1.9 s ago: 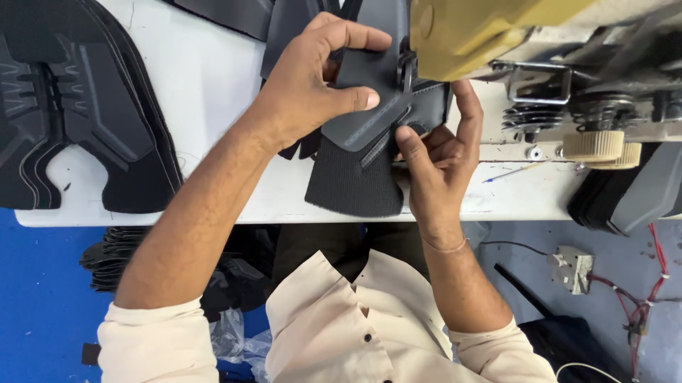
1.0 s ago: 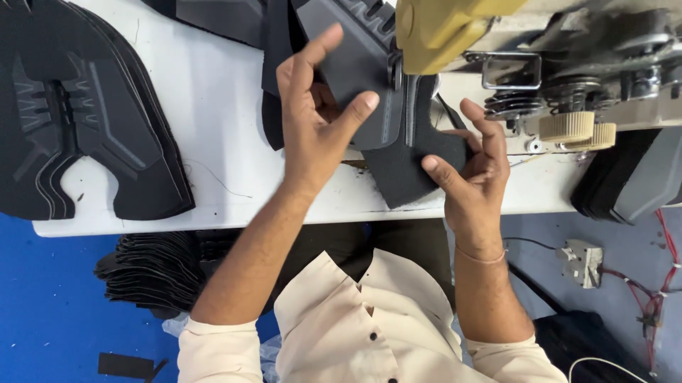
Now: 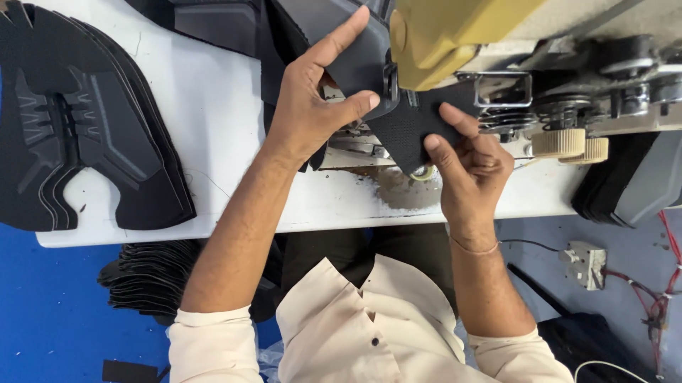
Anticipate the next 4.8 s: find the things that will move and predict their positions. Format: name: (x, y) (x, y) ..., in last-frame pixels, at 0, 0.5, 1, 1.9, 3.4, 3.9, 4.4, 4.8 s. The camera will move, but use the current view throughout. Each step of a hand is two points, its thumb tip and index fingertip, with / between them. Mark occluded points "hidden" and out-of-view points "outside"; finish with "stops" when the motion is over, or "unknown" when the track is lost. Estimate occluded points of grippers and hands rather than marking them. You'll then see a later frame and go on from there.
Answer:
scissors with pale yellow handles: (410, 165) (410, 165) (410, 165) (329, 178) (417, 140) stops
black shoe upper: (277, 74) (277, 74) (277, 74) (286, 163) hidden hidden hidden hidden
black shoe upper: (346, 48) (307, 73) (313, 71) stops
black shoe upper: (80, 119) (80, 119) (80, 119) (80, 119) (80, 119) (228, 162) (355, 198) (347, 194)
grey side panel: hidden hidden hidden hidden outside outside (582, 172) (317, 221)
left hand: (379, 103)/(364, 17) (371, 111)/(337, 67) (372, 177)/(335, 154) (302, 157)/(284, 130) unknown
right hand: (429, 140)/(444, 111) (457, 87)/(481, 72) (440, 143)/(443, 136) (366, 210)/(376, 169) outside outside (587, 193)/(590, 198) (344, 228)/(343, 222)

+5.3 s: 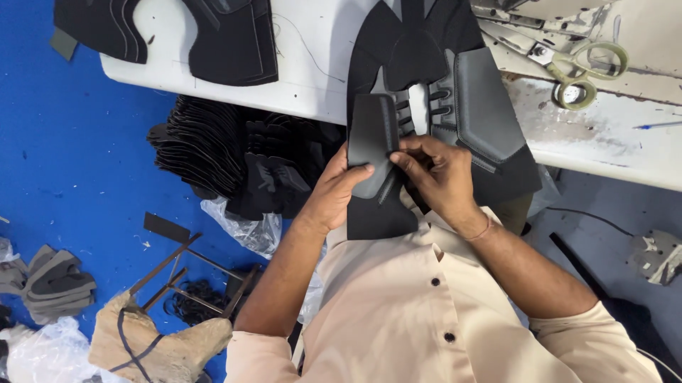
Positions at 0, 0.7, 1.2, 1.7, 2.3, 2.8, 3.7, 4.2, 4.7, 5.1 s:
black shoe upper: (428, 117) (429, 116) (437, 122) (440, 123) (482, 133) (535, 51) outside outside outside outside
grey side panel: (373, 144) (371, 136) (381, 141) (380, 145) (426, 153) (490, 47) outside outside outside outside
left hand: (369, 169)/(373, 138) (370, 170)/(371, 134) (378, 175)/(381, 137) (378, 180)/(370, 124) (435, 147)/(448, 108) (535, 40)/outside outside outside outside outside
right hand: (396, 157)/(400, 147) (407, 174)/(427, 124) (404, 164)/(429, 96) (406, 167)/(436, 109) (443, 186)/(501, 129) (489, 106)/(570, 53) (578, 47)/outside (605, 13)/outside outside outside

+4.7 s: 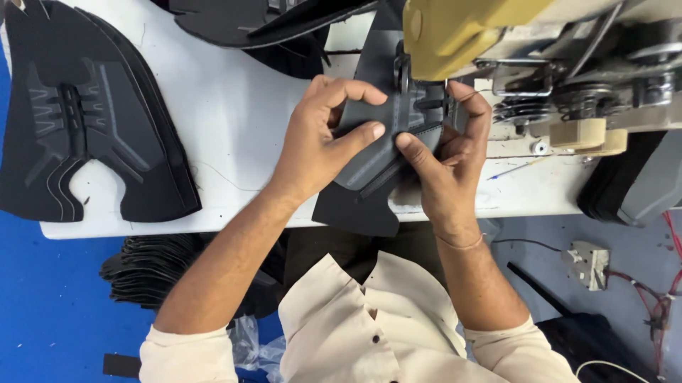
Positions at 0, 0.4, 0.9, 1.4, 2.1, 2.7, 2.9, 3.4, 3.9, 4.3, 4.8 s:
black shoe upper: (400, 112) (406, 92) (408, 94) (396, 84) (395, 64) (392, 66) (384, 57) (378, 42) (358, 25) (314, 41) (312, 58)
grey side panel: (373, 122) (375, 99) (377, 95) (374, 79) (370, 70) (374, 71) (370, 72) (366, 51) (352, 39) (340, 81) (354, 91)
left hand: (382, 127)/(377, 102) (382, 117)/(388, 72) (376, 137)/(391, 88) (374, 121)/(386, 61) (391, 118)/(376, 62) (362, 85)/(378, 43) (379, 115)/(393, 58) (392, 118)/(390, 26) (395, 96)/(362, 11) (394, 111)/(348, 67) (387, 143)/(354, 108)
right hand: (399, 140)/(452, 90) (411, 119)/(462, 72) (411, 130)/(460, 87) (412, 113)/(460, 81) (421, 153)/(475, 91) (429, 173)/(484, 111) (420, 185)/(437, 142) (420, 167)/(441, 127) (444, 121)/(461, 88) (475, 77)/(493, 59) (480, 100)/(478, 92)

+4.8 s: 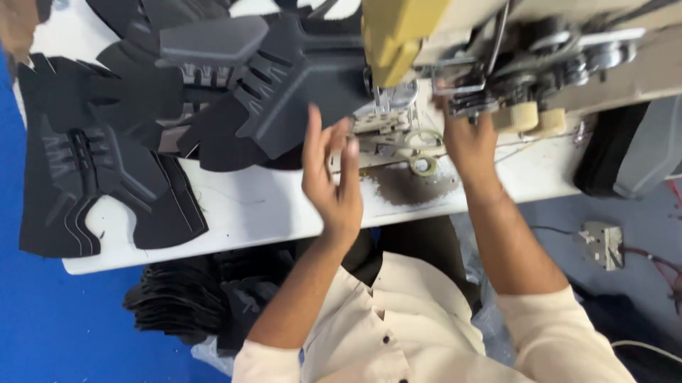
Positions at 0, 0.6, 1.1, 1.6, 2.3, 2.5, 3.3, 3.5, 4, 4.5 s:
scissors with pale yellow handles: (396, 151) (412, 200) (335, 149) (379, 145) (397, 155) stops
black shoe upper: (149, 94) (135, 102) (130, 97) (150, 19) outside stops
black shoe upper: (94, 160) (94, 160) (94, 160) (94, 160) (97, 137) (149, 156) (358, 234) stops
grey side panel: hidden hidden hidden hidden hidden (652, 162) (541, 201) (370, 228) (320, 259) (318, 258)
left hand: (350, 148)/(315, 121) (280, 159)/(212, 142) (280, 162)/(220, 132) (219, 76)/(172, 54) (80, 163)/outside unknown
right hand: (440, 100)/(438, 93) (428, 227)/(425, 213) (367, 169)/(365, 147) (408, 169)/(406, 151) (605, 172)/(609, 170) outside (528, 220)/(536, 218) (393, 250)/(396, 244) (344, 271)/(345, 261) (359, 253)/(360, 224)

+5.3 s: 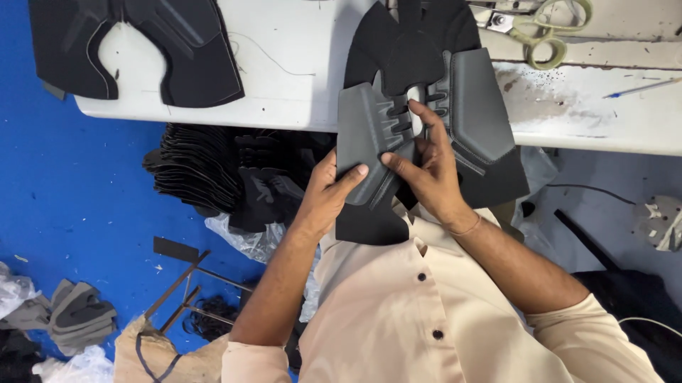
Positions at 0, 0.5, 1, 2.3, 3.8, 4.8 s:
black shoe upper: (421, 122) (418, 120) (418, 116) (487, 62) outside outside
grey side panel: (362, 144) (364, 140) (365, 138) (429, 72) outside outside
left hand: (366, 167)/(368, 145) (368, 166)/(368, 142) (371, 163)/(368, 139) (466, 61)/outside outside outside
right hand: (385, 159)/(410, 103) (394, 155)/(413, 107) (390, 157)/(414, 101) (447, 123)/(567, 54) (524, 15)/outside outside

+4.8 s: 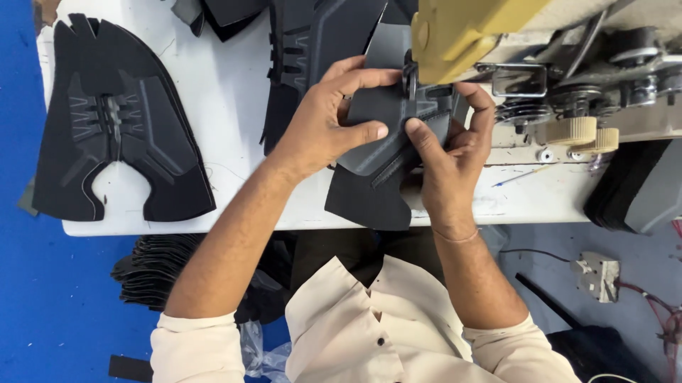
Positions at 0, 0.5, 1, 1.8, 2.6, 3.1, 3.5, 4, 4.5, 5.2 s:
scissors with pale yellow handles: (408, 148) (408, 148) (408, 148) (408, 148) (408, 148) (408, 148) (408, 148) (417, 156) (382, 195) (382, 200)
black shoe upper: (309, 48) (309, 48) (309, 48) (309, 48) (309, 48) (309, 48) (309, 48) (304, 196) (276, 194) (40, 260)
black shoe upper: (396, 106) (396, 96) (396, 78) (391, 69) (366, 40) (332, 72) (334, 93) (324, 85) stops
grey side panel: (378, 106) (377, 91) (378, 73) (373, 79) (357, 46) (337, 87) (344, 111) (346, 97) stops
left hand: (384, 131)/(393, 75) (385, 129)/(395, 47) (392, 112)/(375, 25) (386, 126)/(395, 60) (391, 96)/(374, 21) (375, 110)/(357, 69) (391, 122)/(367, 86) (352, 193)/(281, 171) (318, 196)/(268, 155) (71, 285)/(42, 296)
right hand: (413, 126)/(456, 84) (411, 128)/(458, 90) (414, 139)/(467, 91) (422, 190)/(440, 147) (440, 135)/(459, 99) (464, 112)/(479, 95) (491, 69)/(488, 72) (455, 171)/(449, 149) (402, 235)/(399, 217) (403, 223)/(401, 224)

